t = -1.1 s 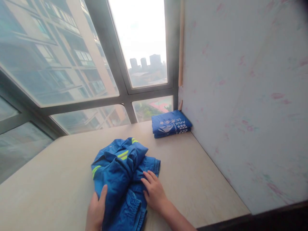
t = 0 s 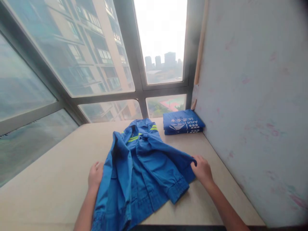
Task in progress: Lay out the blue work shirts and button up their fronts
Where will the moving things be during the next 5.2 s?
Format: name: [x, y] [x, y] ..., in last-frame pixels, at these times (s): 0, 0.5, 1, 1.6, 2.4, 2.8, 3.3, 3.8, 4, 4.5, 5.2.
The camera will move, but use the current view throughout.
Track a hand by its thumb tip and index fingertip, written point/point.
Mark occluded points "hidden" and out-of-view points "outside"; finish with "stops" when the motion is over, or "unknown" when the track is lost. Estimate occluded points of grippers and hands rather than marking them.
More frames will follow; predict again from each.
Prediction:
right hand: [193, 160]/[190, 157] [148, 179]/[145, 171] [159, 164]/[158, 165] [142, 173]/[141, 172] [146, 171]/[139, 170] [145, 179]/[143, 172] [148, 175]/[147, 176] [148, 175]/[147, 179] [150, 171]/[149, 174] [163, 166]/[159, 164] [147, 165]/[147, 167]

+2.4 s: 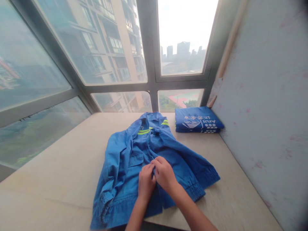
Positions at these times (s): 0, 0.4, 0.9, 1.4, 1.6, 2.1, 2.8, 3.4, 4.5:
left hand: [153, 173]/[156, 168] [152, 173]/[156, 166] [153, 173]/[156, 166] [152, 171]/[156, 171] [153, 173]/[158, 175] [142, 183]/[148, 188] [153, 164]/[153, 159] [152, 160]/[156, 158] [144, 170]/[150, 168]
right hand: [157, 168]/[149, 166] [155, 175]/[152, 168] [158, 172]/[156, 172] [158, 172]/[156, 175] [159, 168]/[158, 171] [174, 164]/[169, 162] [157, 161]/[156, 163] [157, 161]/[156, 159] [163, 158]/[163, 161]

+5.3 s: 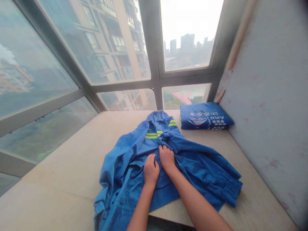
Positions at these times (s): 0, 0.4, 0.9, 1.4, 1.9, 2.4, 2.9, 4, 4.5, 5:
light blue work jacket with reflective stripes: [159, 166] [162, 166] [161, 169] [161, 170] [160, 169] [155, 173] [161, 168] [159, 166] [155, 170] [128, 164]
left hand: [155, 162]/[157, 155] [160, 153]/[162, 149] [158, 153]/[162, 151] [158, 154]/[162, 153] [141, 159]/[147, 156] [152, 157]/[157, 151] [158, 150]/[160, 146] [151, 147]/[153, 144] [135, 145]/[134, 142] [49, 143]/[42, 141]
right hand: [162, 152]/[160, 149] [163, 153]/[162, 153] [163, 152]/[163, 151] [164, 151]/[162, 151] [174, 151]/[173, 151] [159, 155]/[154, 152] [163, 149]/[161, 150] [171, 139]/[168, 139] [169, 139]/[169, 138] [180, 97]/[181, 92]

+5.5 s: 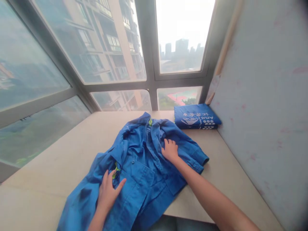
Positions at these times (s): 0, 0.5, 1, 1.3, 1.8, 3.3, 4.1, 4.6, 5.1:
light blue work jacket with reflective stripes: [140, 170] [128, 161] [108, 154] [98, 150] [92, 161] stops
darker blue work shirt with reflective stripes: [196, 115] [196, 115] [196, 115] [196, 115] [196, 115] [188, 116] [183, 158] [184, 170] [183, 151]
left hand: [123, 179]/[116, 171] [126, 166]/[120, 158] unknown
right hand: [159, 146]/[162, 141] [127, 172]/[124, 170] [186, 154]/[181, 151] [185, 154]/[181, 154] [185, 154]/[181, 154] [199, 117]/[194, 112] [185, 168]/[183, 157] [188, 194]/[177, 176] [183, 134]/[180, 130]

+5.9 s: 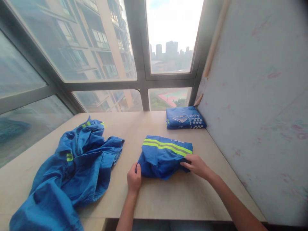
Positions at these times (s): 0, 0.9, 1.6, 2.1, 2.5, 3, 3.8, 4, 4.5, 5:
darker blue work shirt with reflective stripes: [165, 157] [165, 170] [156, 151] [159, 162] [168, 168] [169, 169] [169, 166] [168, 167] [168, 164] [167, 162]
left hand: [140, 164]/[142, 164] [139, 176]/[139, 176] [139, 190]/[143, 197] [159, 184]/[160, 175] [154, 178]/[157, 179] [153, 189]/[157, 181] [161, 201]/[162, 187] [161, 207]/[169, 196] [128, 168]/[130, 161] [165, 195]/[170, 193]
right hand: [182, 162]/[181, 162] [189, 154]/[192, 150] [168, 114]/[167, 112] [168, 153]/[163, 146] [214, 186]/[205, 182] [183, 183]/[173, 177] [173, 217]/[168, 205] [185, 226]/[172, 207] [176, 192]/[173, 186] [174, 194]/[171, 194]

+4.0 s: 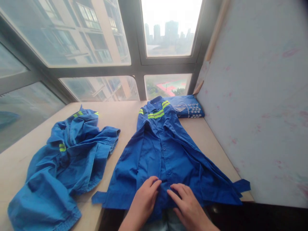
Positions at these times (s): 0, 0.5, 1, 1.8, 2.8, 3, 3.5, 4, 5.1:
left hand: [156, 192]/[164, 182] [123, 158]/[125, 151] [161, 182]/[165, 180] [163, 186]/[166, 184] [167, 188]/[168, 186] [164, 187]/[168, 186] [163, 186]/[168, 186] [162, 183]/[166, 179] [159, 174]/[164, 171]
right hand: [179, 208]/[167, 192] [172, 179]/[169, 173] [169, 181]/[166, 181] [168, 185]/[166, 185] [170, 182]/[167, 183] [168, 184]/[165, 186] [170, 180]/[168, 180] [182, 172]/[178, 168] [165, 179]/[165, 174]

